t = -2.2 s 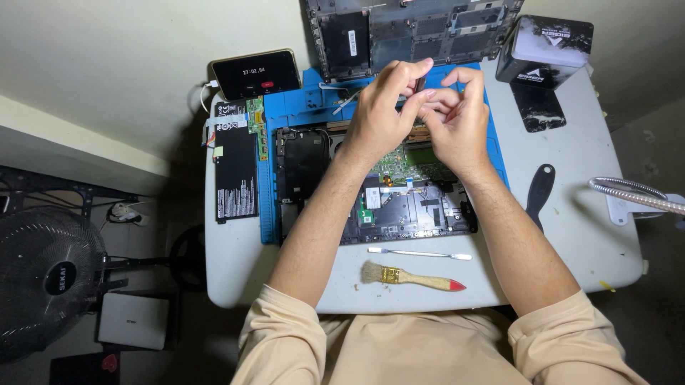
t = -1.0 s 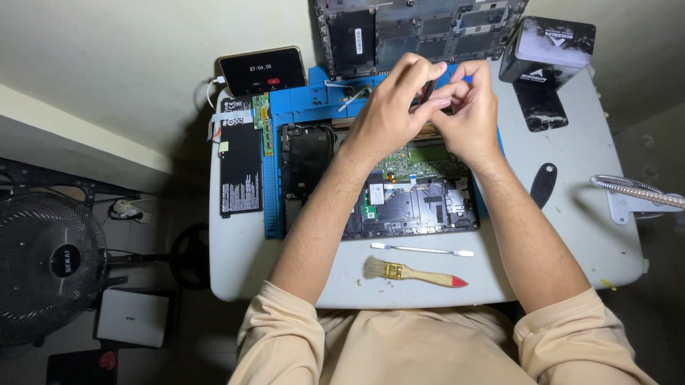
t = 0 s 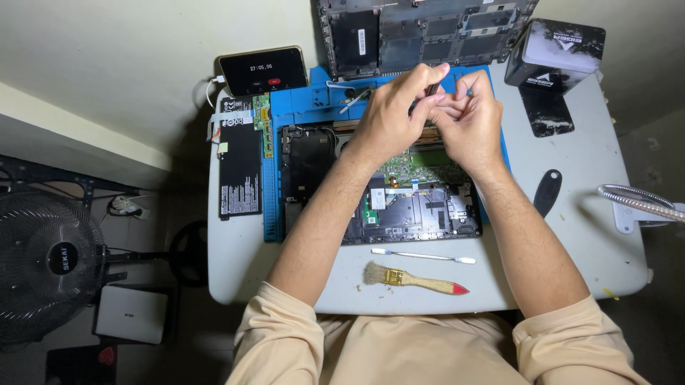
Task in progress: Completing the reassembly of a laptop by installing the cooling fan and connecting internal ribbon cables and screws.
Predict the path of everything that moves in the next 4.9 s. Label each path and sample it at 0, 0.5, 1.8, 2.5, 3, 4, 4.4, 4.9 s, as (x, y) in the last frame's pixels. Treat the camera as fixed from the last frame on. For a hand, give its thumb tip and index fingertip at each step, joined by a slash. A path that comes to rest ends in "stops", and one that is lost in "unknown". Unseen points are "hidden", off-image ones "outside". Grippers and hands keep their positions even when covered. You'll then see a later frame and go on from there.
black precision screwdriver with blue cap: (431, 91) (428, 88) (463, 152) (469, 151) (474, 149) stops
left hand: (435, 97)/(440, 70) (435, 95)/(435, 68) (381, 150)/(380, 149) stops
right hand: (428, 104)/(460, 100) (427, 103)/(454, 109) (431, 157)/(439, 155) (435, 153)/(446, 152) (438, 155)/(450, 151) (439, 158)/(450, 156) stops

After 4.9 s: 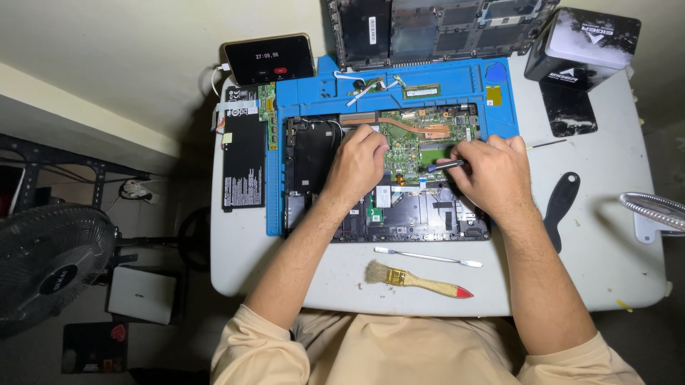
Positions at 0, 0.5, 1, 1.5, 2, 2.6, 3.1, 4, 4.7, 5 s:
black precision screwdriver with blue cap: (489, 156) (455, 158) (443, 158) (444, 158) (440, 156) (447, 171) (434, 175) (367, 217) (402, 232) (400, 235)
left hand: (385, 146)/(382, 150) (384, 148)/(384, 152) (386, 145)/(388, 147) (387, 147)/(385, 149) (385, 141)/(390, 140) (334, 193)/(342, 187) (345, 192)/(349, 190) (348, 243)/(344, 240) (366, 262)/(368, 251) (367, 260)/(370, 260)
right hand: (447, 162)/(460, 160) (418, 171)/(423, 158) (410, 178)/(406, 156) (409, 177)/(406, 159) (410, 175)/(406, 157) (406, 186)/(410, 174) (396, 189)/(397, 178) (408, 227)/(429, 198) (409, 239)/(413, 217) (402, 244)/(411, 217)

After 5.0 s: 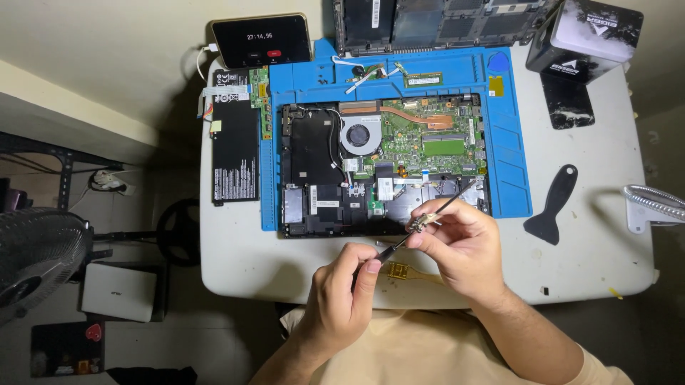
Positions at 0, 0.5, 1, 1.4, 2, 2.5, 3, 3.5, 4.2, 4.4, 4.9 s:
black precision screwdriver with blue cap: (408, 236) (398, 235) (407, 228) (404, 224) (355, 224) (312, 243) (317, 250) (323, 250) (313, 237) (303, 197) (268, 105)
left hand: (374, 265)/(378, 264) (370, 262)/(370, 264) (393, 258)/(387, 253) (393, 255)/(386, 249) (339, 242)/(332, 231) (281, 251)/(249, 234) (264, 256)/(237, 246) (276, 255)/(248, 248) (273, 251)/(251, 246) (249, 209)/(228, 204) (247, 98)/(227, 90)
right hand: (409, 244)/(419, 216) (412, 233)/(444, 206) (417, 225)/(427, 218) (409, 221)/(418, 217) (445, 207)/(442, 204) (443, 210)/(453, 195) (427, 229)/(431, 220) (420, 236)/(451, 215) (405, 222)/(434, 194) (381, 190)/(404, 151) (315, 168)/(339, 124)

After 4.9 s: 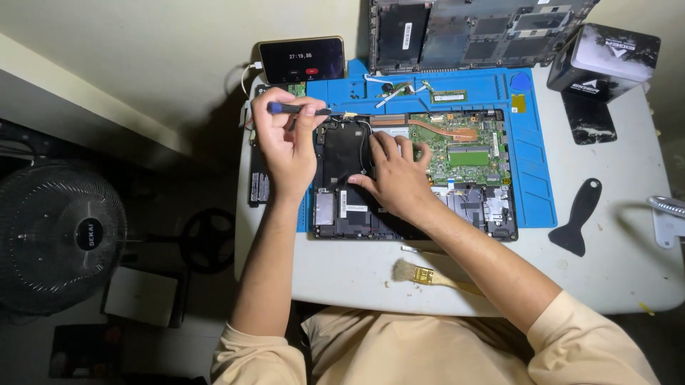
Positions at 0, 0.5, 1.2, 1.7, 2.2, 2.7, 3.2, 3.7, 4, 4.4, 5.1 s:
black precision screwdriver with blue cap: (324, 112) (336, 107) (346, 108) (350, 108) (360, 106) (384, 97) (378, 88) (385, 89) (392, 90) (392, 87) (397, 94)
left hand: (307, 105)/(291, 98) (321, 95)/(311, 90) (347, 95)/(340, 85) (349, 94)/(342, 83) (363, 95)/(362, 81) (382, 95)/(390, 68) (387, 90)/(391, 64) (405, 93)/(408, 63) (399, 89)/(413, 65) (390, 87)/(376, 38) (350, 131)/(367, 134)
right hand: (350, 176)/(373, 139) (352, 161)/(370, 142) (346, 171)/(370, 139) (346, 172)/(369, 139) (348, 173)/(369, 141) (389, 126)/(390, 98) (376, 101)/(381, 93) (383, 104)/(391, 110) (388, 103)/(391, 103) (384, 98)/(379, 92) (385, 98)/(385, 92)

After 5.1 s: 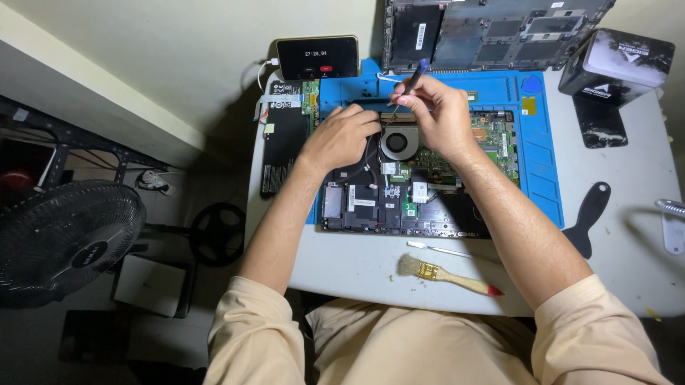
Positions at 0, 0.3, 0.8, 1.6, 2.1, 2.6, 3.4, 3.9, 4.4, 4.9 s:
black precision screwdriver with blue cap: (407, 92) (409, 93) (410, 95) (382, 82) (389, 81) (394, 84) stops
left hand: (360, 129)/(376, 132) (355, 127)/(380, 128) (355, 123)/(374, 132) (405, 85)/(385, 33) (395, 77)/(396, 36) (373, 136)/(371, 116) (371, 138)/(372, 112) (369, 134)/(377, 109) (397, 61)/(391, 60) (403, 75)/(395, 64)
right hand: (395, 95)/(395, 90) (397, 94)/(398, 90) (400, 96)/(402, 91) (381, 87)/(398, 94) (386, 89)/(382, 79) (386, 92)/(398, 86) (368, 96)/(395, 90) (361, 88)/(400, 90) (384, 77)/(394, 86) (386, 93)/(398, 84)

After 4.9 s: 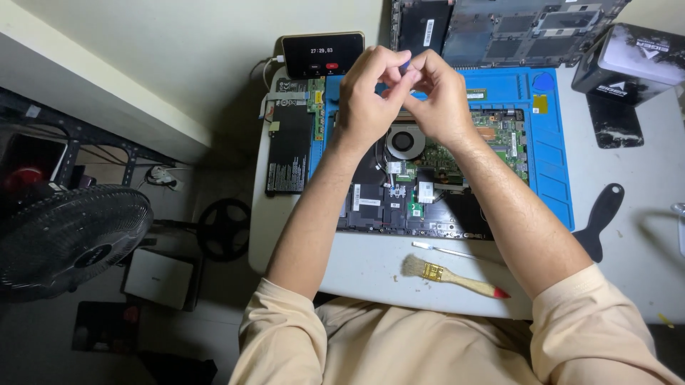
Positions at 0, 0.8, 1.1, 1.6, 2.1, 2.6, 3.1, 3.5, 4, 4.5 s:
black precision screwdriver with blue cap: (400, 83) (399, 85) (402, 84) (383, 133) (413, 157) (422, 176) (427, 183) (430, 184) stops
left hand: (413, 71)/(407, 60) (412, 79)/(409, 63) (414, 77)/(409, 60) (363, 111)/(356, 104) (397, 147)/(397, 151) (408, 156)/(404, 160) (410, 156)/(409, 160) (407, 149)/(405, 158) (410, 148)/(407, 159) (411, 154)/(412, 160)
right hand: (396, 89)/(409, 80) (396, 98)/(394, 95) (399, 96)/(395, 89) (434, 153)/(429, 148) (456, 166)/(454, 162) (448, 186)/(444, 185) (452, 193)/(449, 196) (453, 198)/(450, 198) (455, 195)/(452, 193) (458, 195)/(454, 196)

